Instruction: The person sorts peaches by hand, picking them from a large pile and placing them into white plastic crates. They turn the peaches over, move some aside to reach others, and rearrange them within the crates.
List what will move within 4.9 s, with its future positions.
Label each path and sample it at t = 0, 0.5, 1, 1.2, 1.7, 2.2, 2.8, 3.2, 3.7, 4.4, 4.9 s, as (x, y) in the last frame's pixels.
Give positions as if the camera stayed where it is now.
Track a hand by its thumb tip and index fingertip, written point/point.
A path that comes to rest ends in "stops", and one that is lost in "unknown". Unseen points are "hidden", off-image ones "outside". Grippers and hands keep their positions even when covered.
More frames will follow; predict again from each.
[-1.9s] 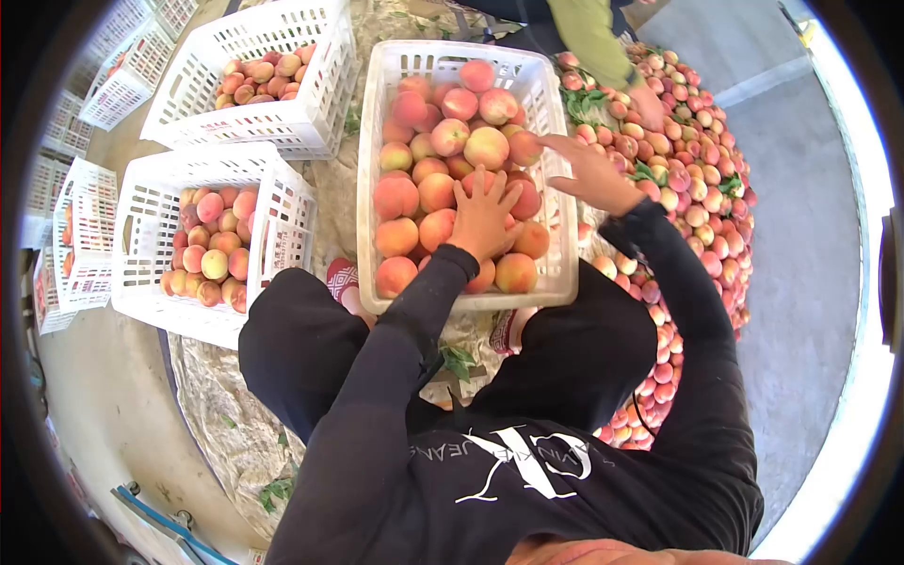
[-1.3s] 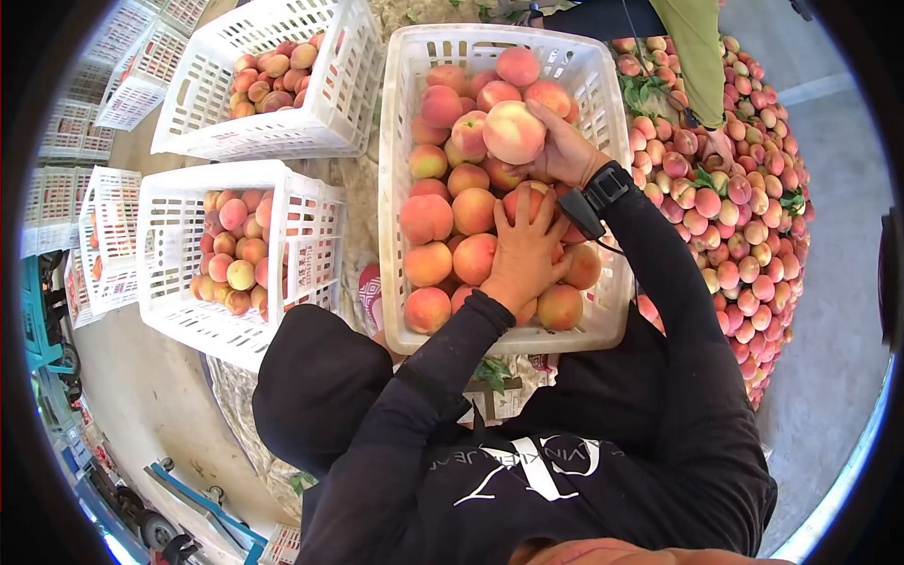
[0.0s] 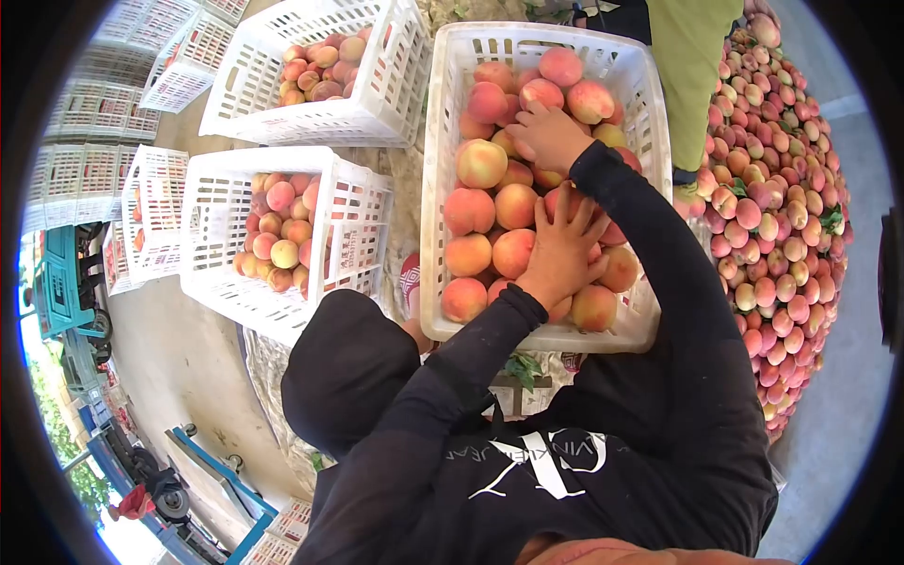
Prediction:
pink and cream peach: (525, 143) (535, 130) (535, 130) (535, 130) (532, 148) (520, 163) (528, 164) hidden hidden hidden hidden
red-orange peach: (626, 161) (626, 161) (626, 161) (626, 161) (626, 161) (626, 161) (626, 161) (626, 161) (615, 168) (572, 161) (574, 157)
left hand: (603, 257)/(608, 214) (604, 254)/(602, 218) (602, 256)/(601, 226) (601, 256)/(602, 220) (604, 257)/(609, 214) (604, 258)/(607, 214) (582, 243)/(591, 216) (568, 212)/(555, 153) (567, 214)/(553, 156) (572, 210)/(566, 146) (582, 214)/(572, 140)
right hand: (527, 147)/(511, 129) (468, 172)/(476, 134) (477, 177)/(463, 133) (474, 154)/(470, 106) (522, 133)/(520, 118) (522, 167)/(507, 128) (537, 158)/(522, 137) (555, 134)/(528, 134) (620, 174)/(612, 154) (561, 171)/(566, 135) (557, 168)/(571, 144)

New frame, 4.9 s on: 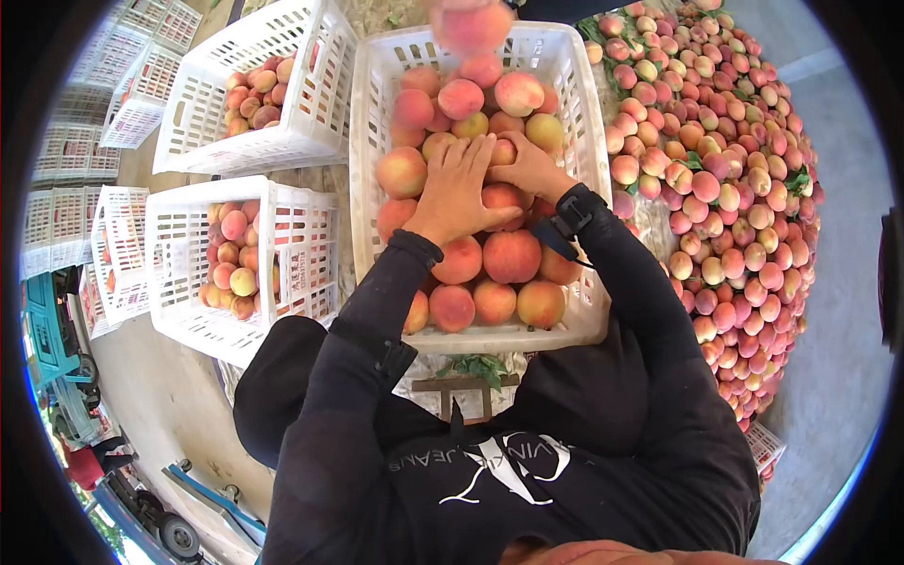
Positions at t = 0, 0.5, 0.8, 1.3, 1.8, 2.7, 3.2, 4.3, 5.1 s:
red and yellow peach: (518, 93) (514, 92) (512, 146) hidden hidden hidden (501, 157) stops
left hand: (514, 210)/(494, 137) (512, 210)/(489, 137) (514, 211)/(489, 135) (524, 198)/(522, 138) (519, 192)/(513, 154) (524, 196)/(530, 149) (529, 198)/(532, 151) stops
right hand: (486, 166)/(502, 139) (502, 95)/(514, 64) (504, 150)/(515, 115) (522, 157)/(514, 132) (430, 138)/(428, 112) (546, 178)/(541, 147) (548, 179)/(542, 154) (547, 138)/(535, 112) (538, 139)/(528, 103)

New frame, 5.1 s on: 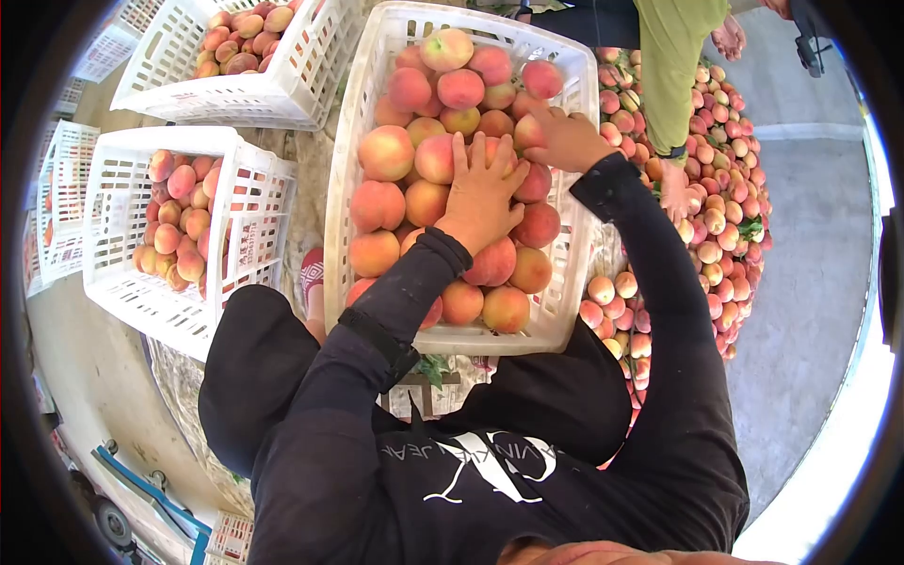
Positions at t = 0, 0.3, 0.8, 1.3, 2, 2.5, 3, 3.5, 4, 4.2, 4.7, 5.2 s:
red peach: (460, 88) (460, 88) (460, 88) (471, 93) (478, 93) (504, 115) (497, 122) stops
orange peach: hidden hidden hidden hidden hidden hidden hidden hidden (469, 123) (465, 122) (464, 123) (456, 94)
left hand: (517, 206)/(525, 165) (516, 206)/(524, 167) (519, 171)/(519, 127) (457, 104)/(480, 73) (476, 112)/(484, 71) (515, 141)/(504, 115) (483, 116)/(488, 89) (475, 94)/(488, 68) (460, 132)/(474, 107) (460, 126)/(469, 99) (471, 141)/(466, 105) (474, 96)/(457, 73)
right hand: (530, 147)/(529, 110) (528, 137)/(532, 118) (526, 120)/(526, 121) (533, 120)/(535, 95) (526, 123)/(528, 96) (520, 130)/(511, 104) (505, 126)/(503, 103) stops

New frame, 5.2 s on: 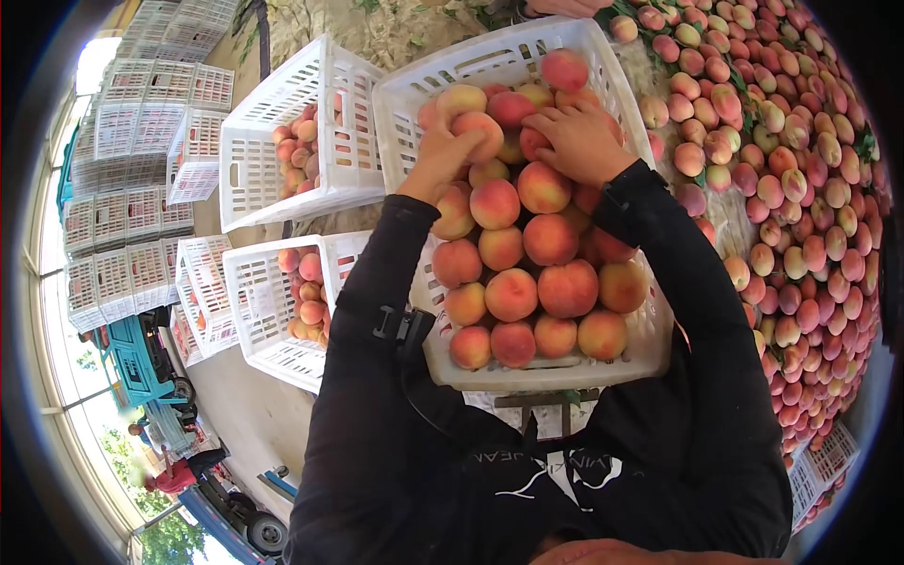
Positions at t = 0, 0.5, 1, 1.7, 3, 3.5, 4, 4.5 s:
dark pink peach: (510, 109) (514, 111) (497, 149) stops
orange peach: (477, 136) (454, 103) hidden hidden hidden hidden hidden hidden
left hand: (489, 133)/(472, 112) (507, 134)/(515, 86) (500, 177)/(488, 131) (500, 168)/(481, 127) (511, 179)/(484, 131) (504, 180)/(478, 136) (136, 287)/(116, 247) (516, 181)/(493, 118)
right hand: (543, 148)/(531, 123) (541, 149)/(531, 122) (543, 151)/(532, 121) (516, 169)/(491, 143) (514, 162)/(497, 135) (515, 167)/(494, 136) stops

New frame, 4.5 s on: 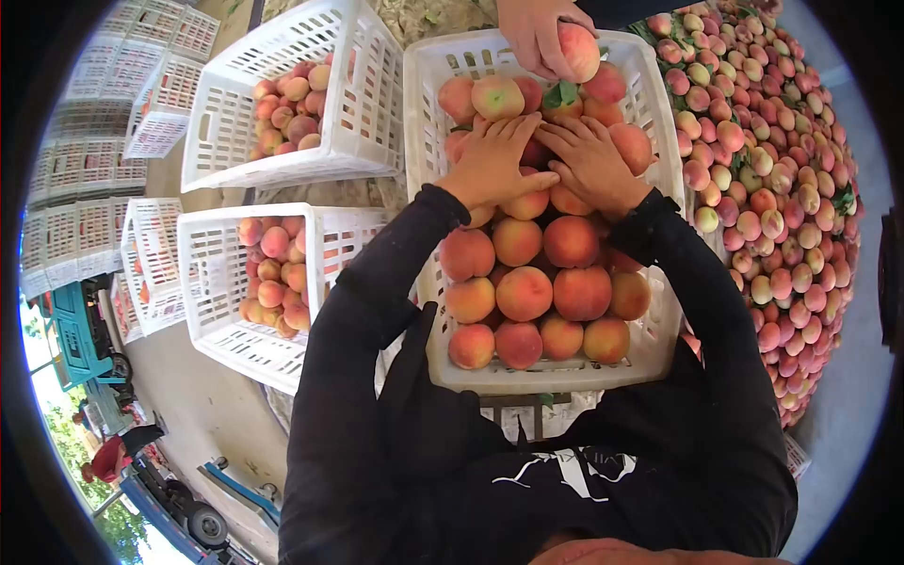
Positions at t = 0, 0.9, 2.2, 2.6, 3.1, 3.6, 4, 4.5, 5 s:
pink and cream peach: (525, 198) (525, 198) (525, 198) (525, 198) (525, 198) (517, 196) (514, 192) (511, 187) (519, 191)
pink-red peach: hidden (528, 107) (549, 101) (524, 95) (504, 102) (506, 107) (506, 103) (522, 100) (540, 99)
left hand: (549, 179)/(538, 111) (543, 176)/(514, 128) (541, 177)/(518, 137) (537, 173)/(515, 134) (512, 163)/(497, 125) (499, 141)/(512, 95) (505, 125)/(503, 86) (516, 131)/(513, 92) (516, 137)/(511, 91)
right hand: (553, 164)/(535, 130) (510, 102)/(502, 66) (556, 89)/(553, 55) (515, 105)/(514, 77) (503, 105)/(513, 81) (511, 208)/(501, 172) (500, 207)/(489, 171) (513, 209)/(493, 175) (529, 79)/(542, 55)

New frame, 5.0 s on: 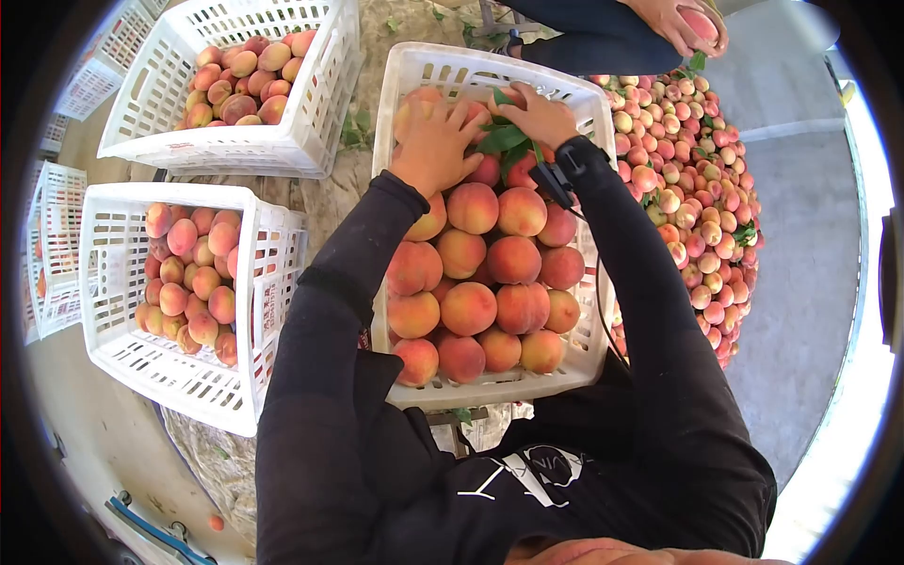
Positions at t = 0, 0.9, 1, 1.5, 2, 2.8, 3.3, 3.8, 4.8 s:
large pink peach with a leaf: (695, 25) (695, 25) (695, 25) (695, 25) (695, 25) (580, 109) (565, 103) (545, 102) (539, 107)
left hand: (477, 157)/(483, 113) (502, 156)/(523, 117) (502, 159)/(520, 116) (503, 158)/(518, 117) (505, 157)/(524, 118) (506, 157)/(520, 121) (504, 157)/(520, 120) (501, 150)/(519, 118) (510, 148)/(516, 112)
right hand: (498, 105)/(511, 86) (530, 159)/(540, 120) (555, 128)/(557, 104) (541, 115)/(545, 90) (549, 158)/(549, 121) (583, 123)/(593, 111) (555, 116)/(582, 93) (534, 105)/(551, 97) (530, 89)/(526, 94)

